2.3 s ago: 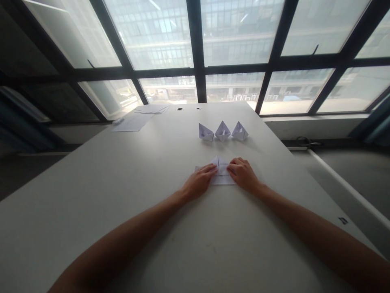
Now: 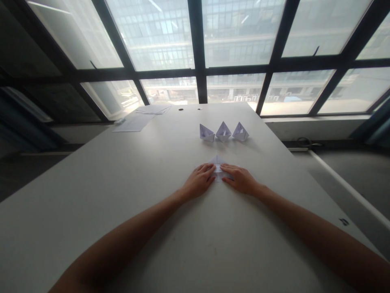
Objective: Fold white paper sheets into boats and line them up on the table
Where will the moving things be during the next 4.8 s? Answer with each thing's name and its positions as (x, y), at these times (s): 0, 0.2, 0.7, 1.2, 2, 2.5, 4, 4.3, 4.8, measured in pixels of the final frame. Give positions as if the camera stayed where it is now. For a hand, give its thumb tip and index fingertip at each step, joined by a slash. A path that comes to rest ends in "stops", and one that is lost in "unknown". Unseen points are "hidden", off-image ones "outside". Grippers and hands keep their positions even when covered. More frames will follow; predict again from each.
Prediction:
left hand: (214, 177)/(218, 167) (214, 177)/(218, 167) (211, 178)/(216, 166) (209, 171)/(213, 168) (219, 182)/(220, 167) (219, 181)/(219, 166) (219, 181)/(223, 169) (221, 188)/(228, 176) (222, 190)/(228, 177)
right hand: (224, 178)/(218, 168) (224, 176)/(218, 168) (226, 178)/(220, 166) (229, 171)/(223, 169) (222, 178)/(218, 167) (220, 177)/(217, 167) (224, 175)/(219, 172) (222, 175)/(217, 167) (224, 171)/(224, 162)

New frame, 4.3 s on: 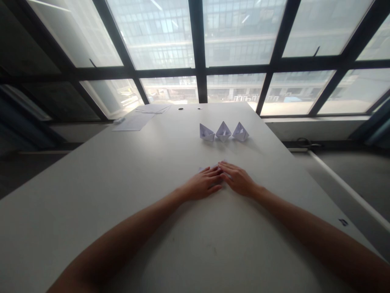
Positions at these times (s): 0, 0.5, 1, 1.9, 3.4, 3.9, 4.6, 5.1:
folded white paper sheet: (219, 168) (222, 168) (222, 166) (221, 166) (221, 165) (221, 159) (225, 154) (225, 155)
right hand: (221, 175)/(216, 167) (223, 171)/(224, 162) (235, 164)/(238, 158) (238, 160)/(240, 152) (227, 165)/(229, 163) (235, 161)/(236, 160) (238, 157)/(240, 158) (238, 157)/(240, 158)

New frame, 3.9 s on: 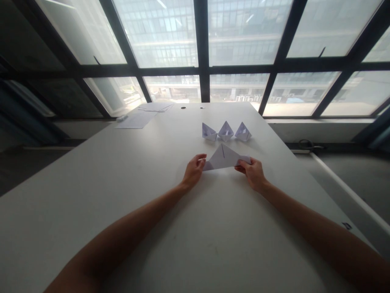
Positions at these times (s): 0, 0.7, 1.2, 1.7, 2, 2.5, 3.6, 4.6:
left hand: (205, 159)/(207, 155) (207, 160)/(206, 162) (211, 163)/(209, 161) (210, 161)/(211, 165) (211, 163)/(211, 165) (213, 164)/(213, 160) (214, 164)/(211, 164) (209, 159)/(209, 162)
right hand: (237, 160)/(239, 160) (241, 157)/(243, 158) (241, 158)/(243, 159) (241, 157)/(243, 158) (241, 157)/(243, 158) (242, 157)/(245, 158) (243, 156)/(246, 157) (243, 157)/(243, 156)

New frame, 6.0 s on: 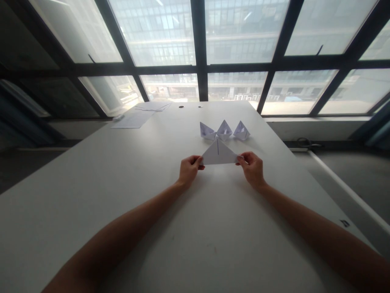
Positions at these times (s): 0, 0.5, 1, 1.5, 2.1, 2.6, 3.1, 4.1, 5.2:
folded white paper sheet: (219, 153) (219, 153) (221, 157) (221, 165) (222, 169) (223, 169) (222, 170) stops
left hand: (204, 156)/(204, 160) (205, 156)/(205, 159) (207, 161)/(207, 162) (206, 170)/(214, 164) (207, 176)/(221, 169) (208, 176)/(221, 169) (208, 176)/(220, 169) (207, 175)/(218, 171) (205, 174)/(214, 172)
right hand: (237, 157)/(239, 157) (235, 158)/(236, 157) (240, 156)/(241, 153) (237, 160)/(237, 156) (235, 165)/(232, 163) (236, 164)/(235, 166) (233, 164)/(232, 166) (234, 166)/(232, 168) (232, 167)/(232, 170)

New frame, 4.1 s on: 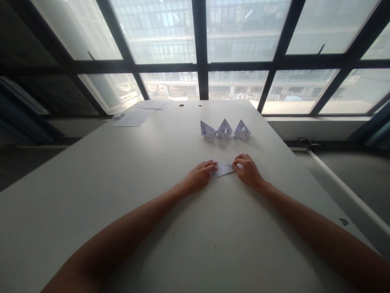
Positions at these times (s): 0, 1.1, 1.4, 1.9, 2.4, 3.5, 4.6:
folded white paper sheet: (222, 168) (220, 170) (220, 170) (220, 171) (221, 171) (220, 161) (216, 158)
left hand: (208, 174)/(219, 169) (206, 172)/(214, 170) (205, 173)/(215, 170) (206, 173)/(215, 171) (207, 173)/(221, 169) (214, 169)/(210, 152) (213, 166)/(207, 150)
right hand: (234, 165)/(232, 167) (233, 166)/(232, 169) (233, 166)/(229, 163) (230, 167)/(225, 161) (231, 168)/(229, 164) (237, 157)/(241, 152) (235, 158)/(234, 156)

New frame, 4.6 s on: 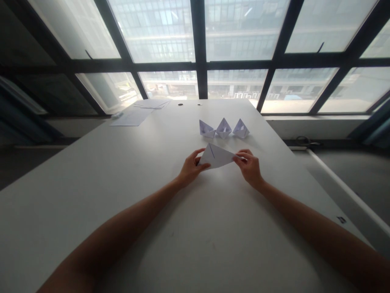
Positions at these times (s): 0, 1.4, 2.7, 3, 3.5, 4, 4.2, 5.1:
folded white paper sheet: (215, 157) (221, 173) (219, 174) (221, 174) (218, 172) (219, 168) (219, 168) (218, 164)
left hand: (211, 165)/(206, 150) (216, 184)/(225, 172) (219, 193)/(224, 169) (220, 192)/(224, 169) (214, 173)/(216, 162) (220, 176)/(218, 164) (221, 182)/(216, 163) (213, 170)/(213, 162)
right hand: (234, 157)/(233, 156) (235, 163)/(234, 164) (223, 172)/(223, 159) (227, 169)/(227, 157) (228, 168)/(228, 158) (226, 170)/(225, 162) stops

